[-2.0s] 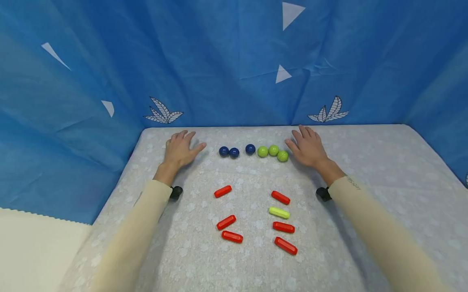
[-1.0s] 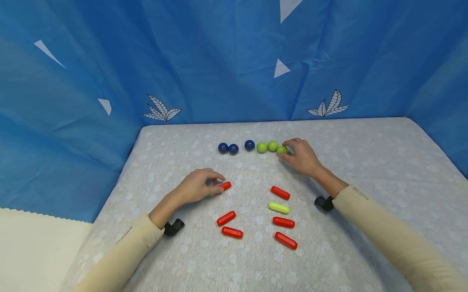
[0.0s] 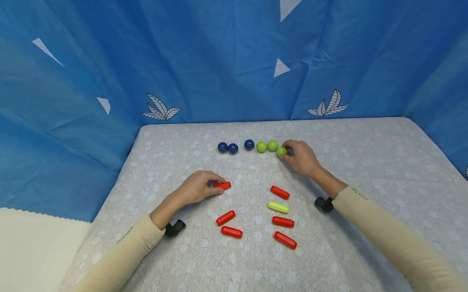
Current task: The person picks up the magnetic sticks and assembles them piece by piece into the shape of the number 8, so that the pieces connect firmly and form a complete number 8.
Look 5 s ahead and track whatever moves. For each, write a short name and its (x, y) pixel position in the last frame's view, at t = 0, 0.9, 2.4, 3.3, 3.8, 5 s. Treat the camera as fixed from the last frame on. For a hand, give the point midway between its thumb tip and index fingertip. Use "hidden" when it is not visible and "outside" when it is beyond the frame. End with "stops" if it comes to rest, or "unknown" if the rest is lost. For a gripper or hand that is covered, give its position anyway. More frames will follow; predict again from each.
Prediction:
red magnetic stick: (222, 186) (222, 187) (234, 175) (248, 172) stops
green magnetic ball: (282, 152) (262, 173) stops
left hand: (224, 189) (224, 188) (234, 179) (249, 174) (240, 163) (223, 146)
right hand: (282, 152) (261, 175) stops

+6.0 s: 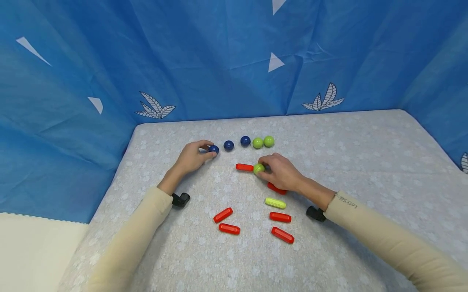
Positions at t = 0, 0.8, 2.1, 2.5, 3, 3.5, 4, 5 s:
dark blue magnetic ball: (214, 150) (227, 166) stops
red magnetic stick: (223, 215) (223, 215) (223, 215) (223, 215) (223, 215) (223, 215) (224, 214) (221, 183)
left hand: (213, 149) (226, 168) (229, 170) (229, 169) (225, 172) (226, 204) (225, 214) (221, 181)

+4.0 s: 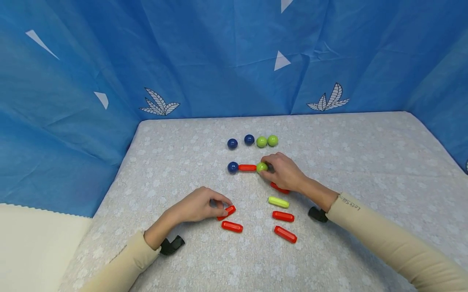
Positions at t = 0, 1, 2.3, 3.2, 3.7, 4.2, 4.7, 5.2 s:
red magnetic stick: (227, 213) (225, 181) (232, 180) stops
dark blue magnetic ball: (233, 144) (233, 144) (233, 144) (232, 143) (233, 143) (233, 144) (232, 144) (225, 156)
left hand: (228, 212) (225, 179) (229, 176) (231, 142) (235, 141) (235, 142) (233, 142) (226, 155)

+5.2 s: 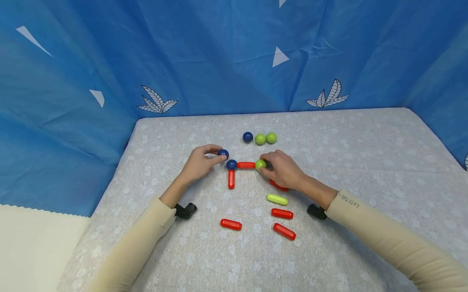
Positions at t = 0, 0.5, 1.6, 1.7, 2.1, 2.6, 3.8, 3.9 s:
dark blue magnetic ball: (224, 154) (225, 178) (228, 193) stops
left hand: (224, 153) (226, 179) (231, 191) stops

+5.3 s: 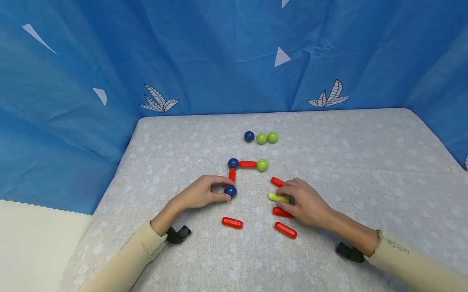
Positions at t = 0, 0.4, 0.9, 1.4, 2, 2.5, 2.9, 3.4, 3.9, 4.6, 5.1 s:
yellow-green magnetic stick: (279, 198) (278, 198) (271, 196) (251, 192) (245, 193) stops
right hand: (276, 203) (279, 203) (271, 200) (250, 196) (246, 197) (246, 197) (246, 196) (268, 155) (274, 134) (271, 136) (272, 140)

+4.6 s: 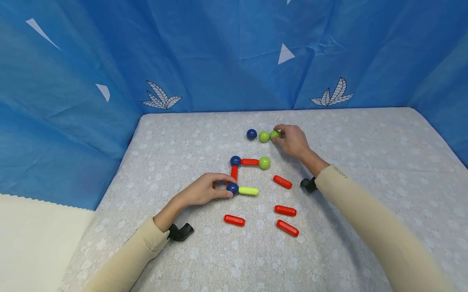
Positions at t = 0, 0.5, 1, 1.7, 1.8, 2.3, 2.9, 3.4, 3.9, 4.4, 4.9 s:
green magnetic ball: (276, 135) (276, 138) (269, 172) (268, 190) stops
right hand: (274, 135) (274, 138) (268, 173) (267, 195) (267, 196) (264, 196) (264, 195) (265, 195) (275, 186) (278, 184) (278, 182)

